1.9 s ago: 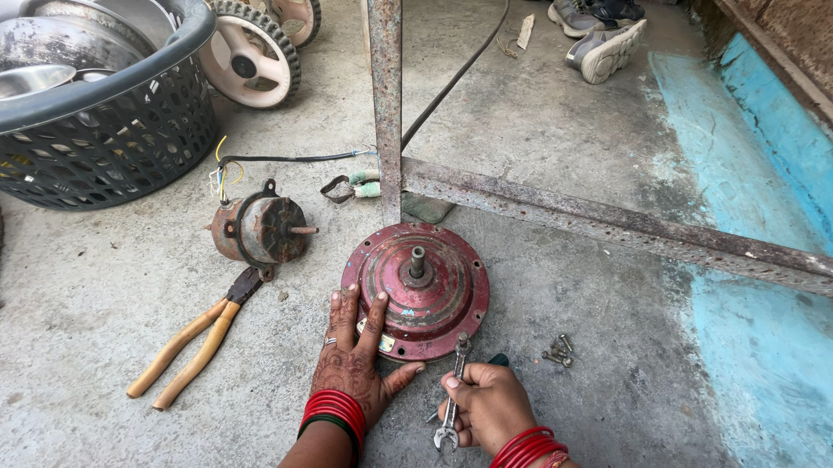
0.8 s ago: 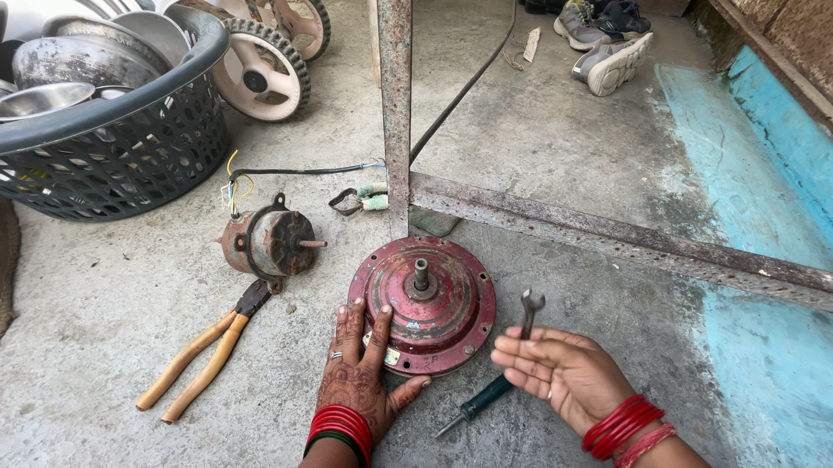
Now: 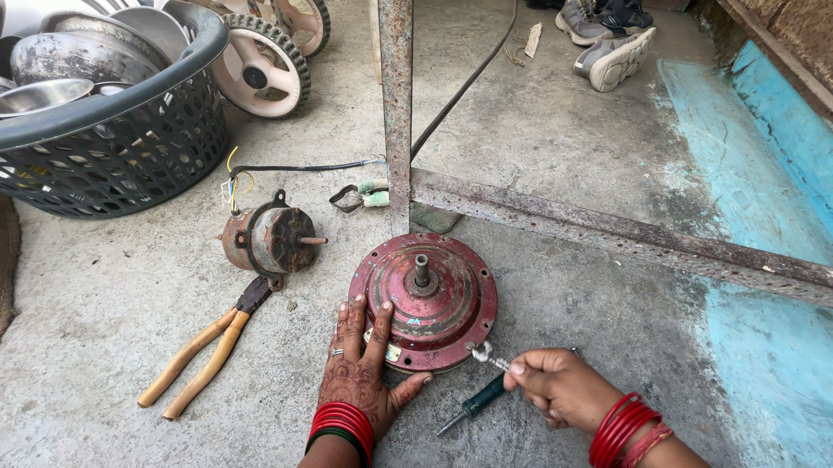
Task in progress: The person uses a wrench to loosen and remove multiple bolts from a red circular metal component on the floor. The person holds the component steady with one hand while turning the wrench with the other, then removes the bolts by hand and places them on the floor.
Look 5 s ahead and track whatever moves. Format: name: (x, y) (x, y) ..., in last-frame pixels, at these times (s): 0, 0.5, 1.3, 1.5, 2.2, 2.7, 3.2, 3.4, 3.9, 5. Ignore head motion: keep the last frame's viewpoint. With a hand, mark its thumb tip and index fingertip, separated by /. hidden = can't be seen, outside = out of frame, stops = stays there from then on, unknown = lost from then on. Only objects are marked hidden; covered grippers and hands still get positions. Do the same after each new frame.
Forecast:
silver open-ended wrench: (518, 373) (513, 379) (477, 403) (478, 401) (510, 374) (494, 395) (497, 385) (499, 380) (518, 360) (529, 365)
left hand: (431, 380)/(386, 297) (429, 382)/(386, 300) (427, 384)/(386, 301) (429, 383)/(387, 299) (428, 376)/(394, 299) (413, 331)/(389, 285) (409, 325)/(388, 281) (409, 324)/(390, 280) (406, 325)/(391, 281) (433, 346)/(388, 278)
right hand: (517, 365)/(511, 389) (506, 370)/(506, 394) (476, 390)/(469, 410) (476, 390)/(472, 410) (506, 369)/(510, 394) (486, 386)/(491, 413) (491, 378)/(497, 405) (491, 373)/(498, 399) (506, 358)/(511, 374) (525, 361)/(523, 371)

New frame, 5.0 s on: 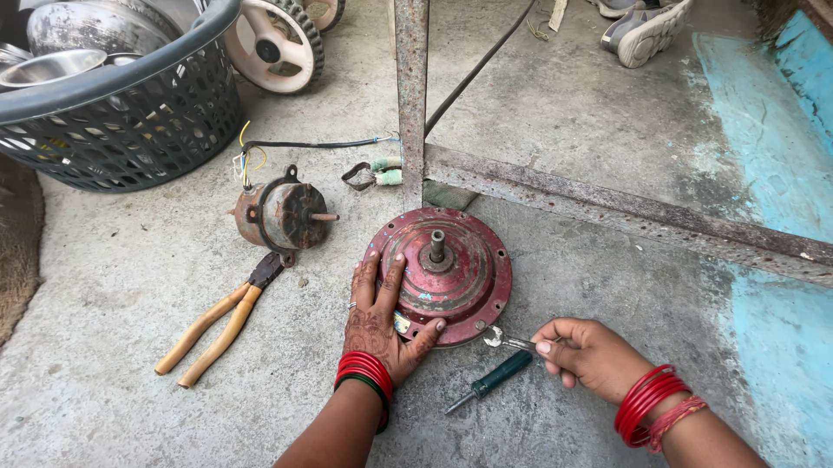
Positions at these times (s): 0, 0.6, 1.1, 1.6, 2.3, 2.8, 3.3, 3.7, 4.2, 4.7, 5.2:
silver open-ended wrench: (540, 350) (529, 347) (501, 294) (537, 348) (483, 389) (477, 383) (482, 377) (495, 374) (530, 334) (484, 284) (547, 333)
right hand: (537, 345)/(534, 355) (522, 342)/(525, 362) (504, 294)/(506, 293) (523, 344)/(531, 358) (473, 382)/(473, 395) (469, 381)/(465, 392) (474, 375)/(474, 385) (492, 377)/(489, 390) (526, 335)/(531, 346) (489, 277)/(488, 272) (539, 338)/(539, 349)

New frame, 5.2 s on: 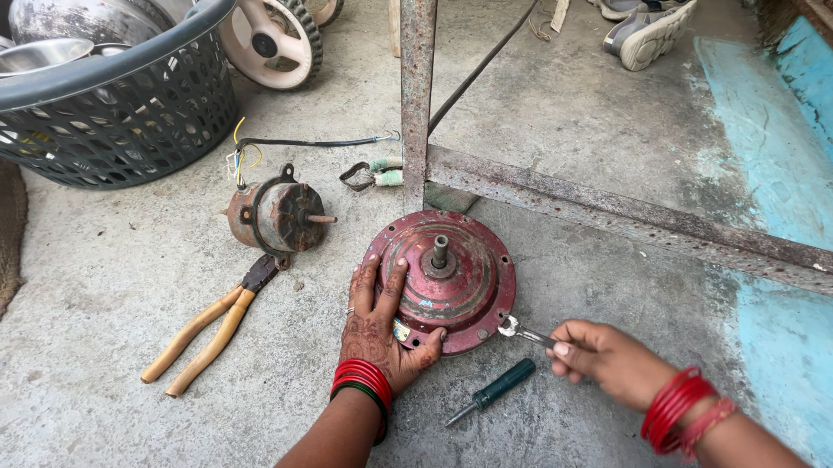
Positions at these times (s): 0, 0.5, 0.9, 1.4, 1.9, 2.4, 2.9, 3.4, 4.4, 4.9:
silver open-ended wrench: (553, 344) (541, 363) (520, 384) (496, 397) (491, 395) (520, 379) (522, 314) (519, 277) (487, 405) (478, 391)
right hand: (545, 350)/(545, 361) (537, 366)/(523, 371) (515, 385)/(515, 397) (486, 386)/(482, 396) (482, 380)/(476, 394) (508, 372)/(502, 379) (516, 317)/(518, 323) (525, 282)/(522, 287) (484, 392)/(475, 394) (477, 378)/(471, 387)

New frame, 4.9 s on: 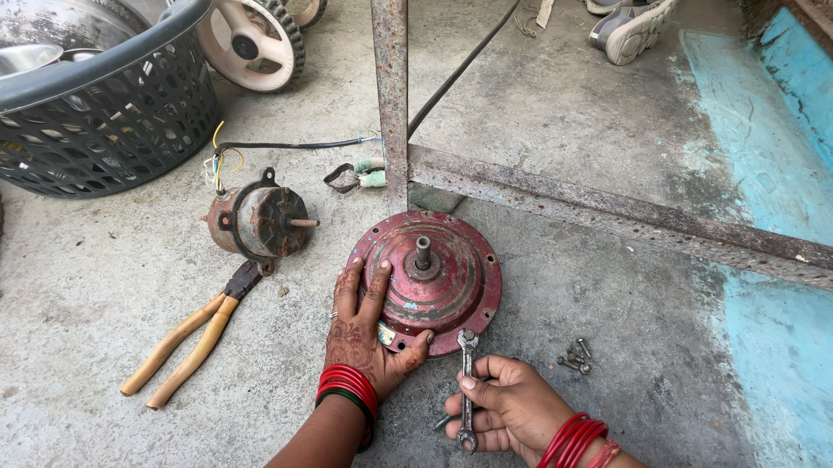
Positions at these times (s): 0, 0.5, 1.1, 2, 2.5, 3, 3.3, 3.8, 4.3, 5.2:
silver open-ended wrench: (467, 390) (492, 383) (511, 317) (528, 389) (486, 401) (470, 389) (481, 386) (514, 358) (507, 313) (519, 379)
right hand: (465, 377)/(460, 386) (482, 375)/(484, 388) (499, 322)/(504, 328) (517, 381)/(520, 387) (481, 398)/(478, 391) (465, 376)/(462, 380) (473, 375)/(474, 383) (500, 354)/(501, 370) (502, 323)/(500, 318) (514, 374)/(509, 372)

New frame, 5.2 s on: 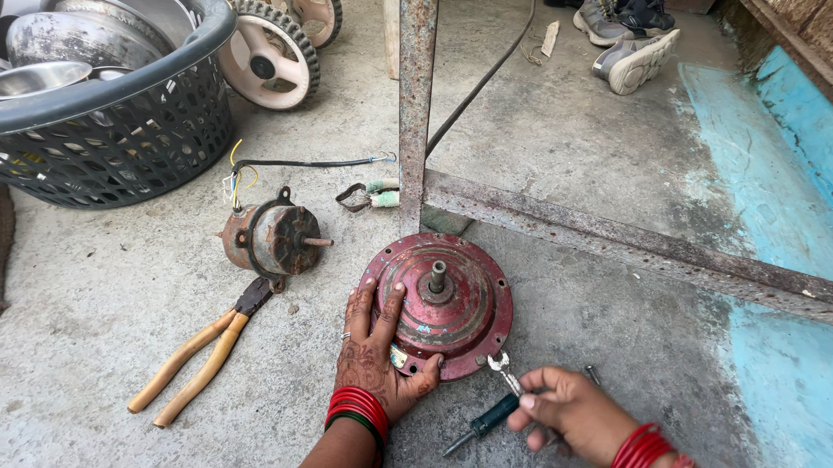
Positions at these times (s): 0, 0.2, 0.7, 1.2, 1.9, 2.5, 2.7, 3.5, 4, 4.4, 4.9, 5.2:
silver open-ended wrench: (527, 403) (501, 427) (478, 421) (483, 413) (529, 377) (482, 319) (493, 319) (485, 424) (478, 416) (504, 407) (529, 358) (505, 323)
right hand: (522, 398)/(517, 395) (496, 434)/(485, 425) (477, 420)/(468, 414) (478, 407)/(471, 406) (516, 378)/(511, 384) (473, 309)/(470, 304) (493, 306)/(493, 313) (481, 423)/(479, 422) (473, 409)/(473, 405) (497, 405)/(499, 400) (515, 358)/(520, 361) (507, 330)/(507, 325)

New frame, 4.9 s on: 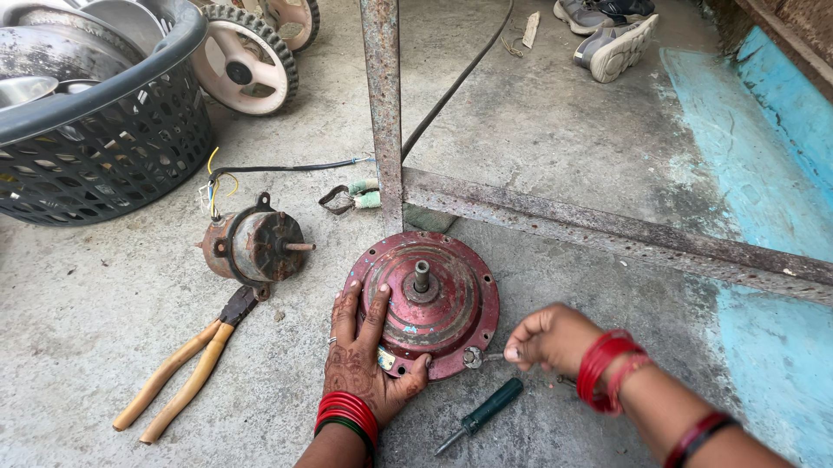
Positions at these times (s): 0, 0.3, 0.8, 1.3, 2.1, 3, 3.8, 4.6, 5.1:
silver open-ended wrench: (518, 352) (492, 319) (507, 318) (501, 388) (511, 382) (490, 312) (501, 418) (482, 406) (512, 383)
small hex bolt: (470, 355) (467, 355) (453, 344) (453, 344) (471, 350) stops
left hand: (424, 361)/(382, 283) (423, 362)/(380, 285) (413, 358)/(366, 286) (412, 371)/(370, 289) (410, 360)/(376, 295) stops
right hand: (504, 353)/(509, 355) (495, 325)/(494, 320) (500, 325)/(506, 323) (501, 388)/(493, 374) (504, 376)/(502, 382) (492, 307)/(477, 317) (495, 413)/(497, 412) (476, 398)/(478, 399) (504, 383)/(505, 393)

